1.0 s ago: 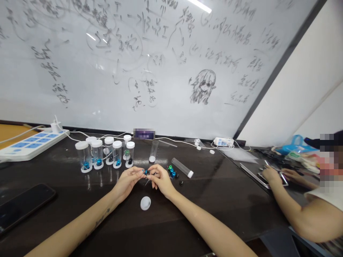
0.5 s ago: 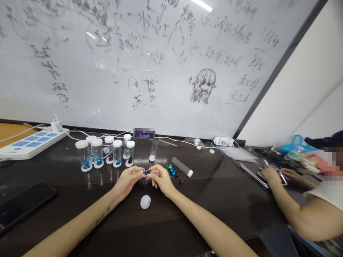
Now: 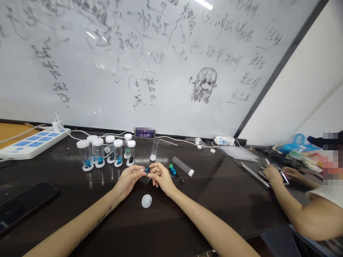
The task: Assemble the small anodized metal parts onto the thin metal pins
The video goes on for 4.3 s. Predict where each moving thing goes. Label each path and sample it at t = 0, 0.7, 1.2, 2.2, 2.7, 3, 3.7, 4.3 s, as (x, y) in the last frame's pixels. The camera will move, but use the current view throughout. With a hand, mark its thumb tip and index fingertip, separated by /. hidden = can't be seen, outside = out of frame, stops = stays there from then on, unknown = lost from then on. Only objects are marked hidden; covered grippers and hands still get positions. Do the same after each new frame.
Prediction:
right hand: (149, 175)/(150, 169) (149, 174)/(151, 172) (152, 168)/(150, 179) (149, 175)/(152, 173) (152, 168)/(150, 180) (151, 169)/(151, 179) (148, 176)/(152, 173) (152, 169)/(150, 178)

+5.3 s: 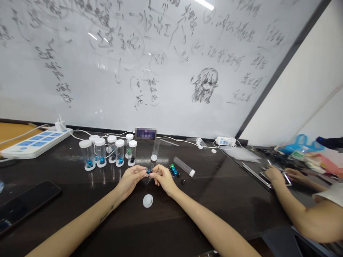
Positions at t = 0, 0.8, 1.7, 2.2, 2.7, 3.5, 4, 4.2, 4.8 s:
right hand: (150, 174)/(153, 174) (153, 169)/(152, 182) (149, 177)/(153, 173) (149, 176)/(153, 173) (151, 173)/(152, 178) (158, 166)/(152, 170) stops

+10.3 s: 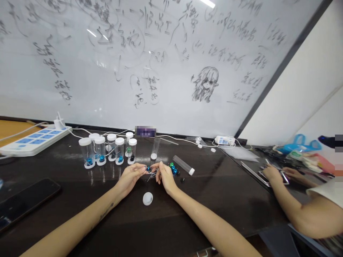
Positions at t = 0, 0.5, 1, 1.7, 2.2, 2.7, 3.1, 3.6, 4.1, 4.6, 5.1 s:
right hand: (160, 162)/(151, 166) (160, 162)/(151, 167) (150, 173)/(151, 166) (150, 173)/(152, 170) (154, 166)/(152, 175) (150, 173)/(151, 170) (152, 169)/(152, 175) (150, 172)/(151, 170) (151, 171)/(152, 172) (153, 168)/(151, 174) (151, 171)/(151, 168)

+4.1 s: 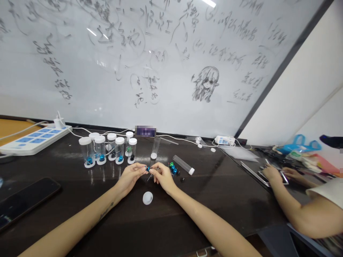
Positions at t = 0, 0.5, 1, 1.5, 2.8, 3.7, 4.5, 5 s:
right hand: (151, 170)/(152, 171) (153, 167)/(151, 173) (151, 171)/(151, 167) (150, 171)/(150, 168) (150, 172)/(152, 169) (157, 163)/(151, 169) (159, 162)/(152, 168) (160, 162)/(152, 167)

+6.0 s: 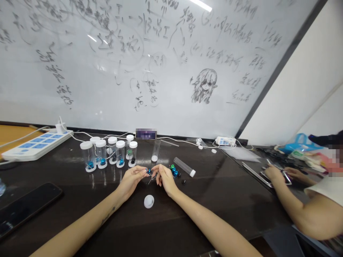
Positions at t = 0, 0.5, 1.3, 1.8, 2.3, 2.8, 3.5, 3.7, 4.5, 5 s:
right hand: (160, 165)/(152, 170) (159, 165)/(152, 171) (159, 165)/(153, 171) (160, 165)/(152, 170) (159, 165)/(152, 171) (159, 165)/(152, 170) (151, 173)/(152, 173) (153, 170)/(152, 174) (159, 165)/(152, 170) (159, 165)/(152, 170)

